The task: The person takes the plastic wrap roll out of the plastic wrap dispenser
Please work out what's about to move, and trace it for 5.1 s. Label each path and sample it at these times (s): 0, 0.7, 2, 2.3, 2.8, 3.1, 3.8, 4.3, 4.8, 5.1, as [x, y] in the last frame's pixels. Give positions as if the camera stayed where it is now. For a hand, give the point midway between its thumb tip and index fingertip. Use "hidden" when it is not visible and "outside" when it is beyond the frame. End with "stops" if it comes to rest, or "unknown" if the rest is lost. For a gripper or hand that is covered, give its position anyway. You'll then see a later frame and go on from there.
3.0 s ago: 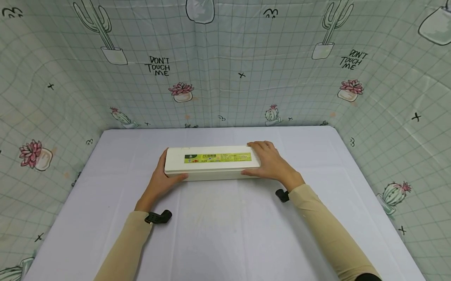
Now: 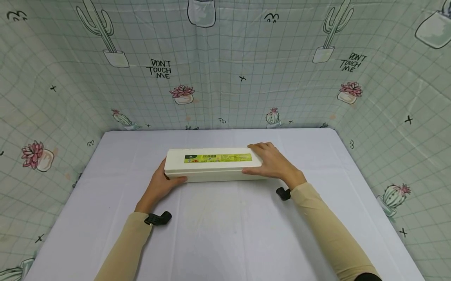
white dispenser lid with yellow-green label: [218, 159] [218, 161] [226, 154] [232, 150] [239, 148] [244, 146] [256, 144] [266, 144] [274, 144] [280, 144]
right hand: [247, 159] [244, 162] [253, 157] [259, 156] [266, 155] [271, 154] [282, 154] [291, 155] [299, 155] [303, 157]

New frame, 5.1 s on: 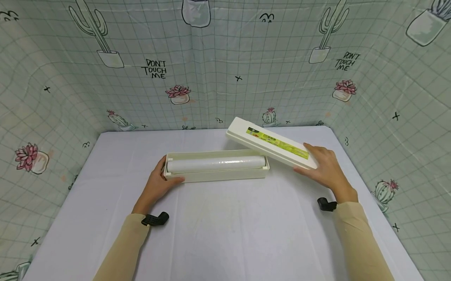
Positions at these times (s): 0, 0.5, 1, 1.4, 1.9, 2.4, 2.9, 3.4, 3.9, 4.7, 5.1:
white dispenser lid with yellow-green label: [276, 144] [285, 144] [292, 144] [295, 145] [299, 146] [303, 147] [308, 148] [313, 150] [318, 152] [326, 153] [327, 153]
right hand: [300, 156] [308, 158] [314, 159] [317, 160] [321, 161] [324, 163] [328, 165] [332, 169] [336, 171] [343, 173] [344, 173]

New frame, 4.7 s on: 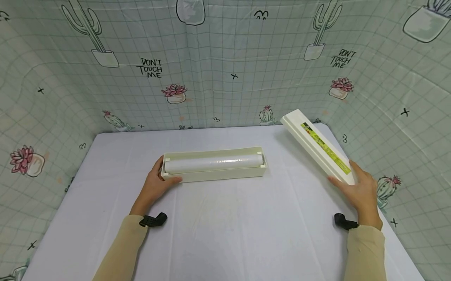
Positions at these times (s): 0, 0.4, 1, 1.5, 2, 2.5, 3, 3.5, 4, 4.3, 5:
white dispenser lid with yellow-green label: [323, 149] [324, 149] [330, 149] [332, 152] [330, 153] [327, 156] stops
right hand: [340, 168] [342, 168] [344, 168] [346, 171] [344, 172] [341, 173] [340, 173] [340, 173] [337, 160] [324, 153] [283, 149]

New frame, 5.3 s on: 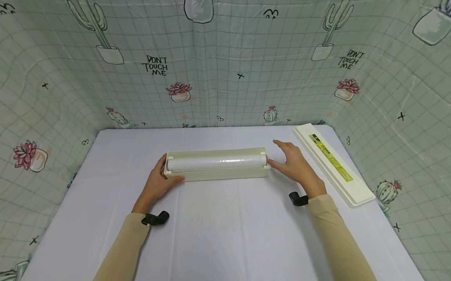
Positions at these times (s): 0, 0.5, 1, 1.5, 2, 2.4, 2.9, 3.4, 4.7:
right hand: [271, 151] [258, 153] [253, 159] [252, 159] [251, 158] [247, 162] [245, 164] [245, 162] [253, 159]

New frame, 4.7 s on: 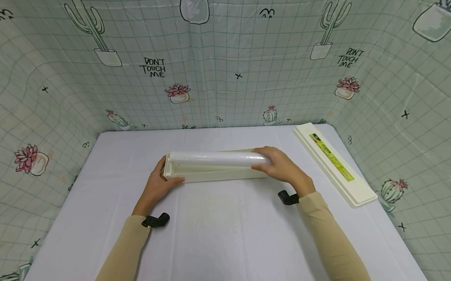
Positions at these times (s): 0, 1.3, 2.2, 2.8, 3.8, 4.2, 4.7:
plastic wrap roll: [221, 158] [230, 153] [234, 153] [236, 153] [245, 150] [249, 150] [256, 148]
right hand: [252, 159] [262, 160] [265, 160] [266, 161] [275, 161] [278, 161] [284, 160]

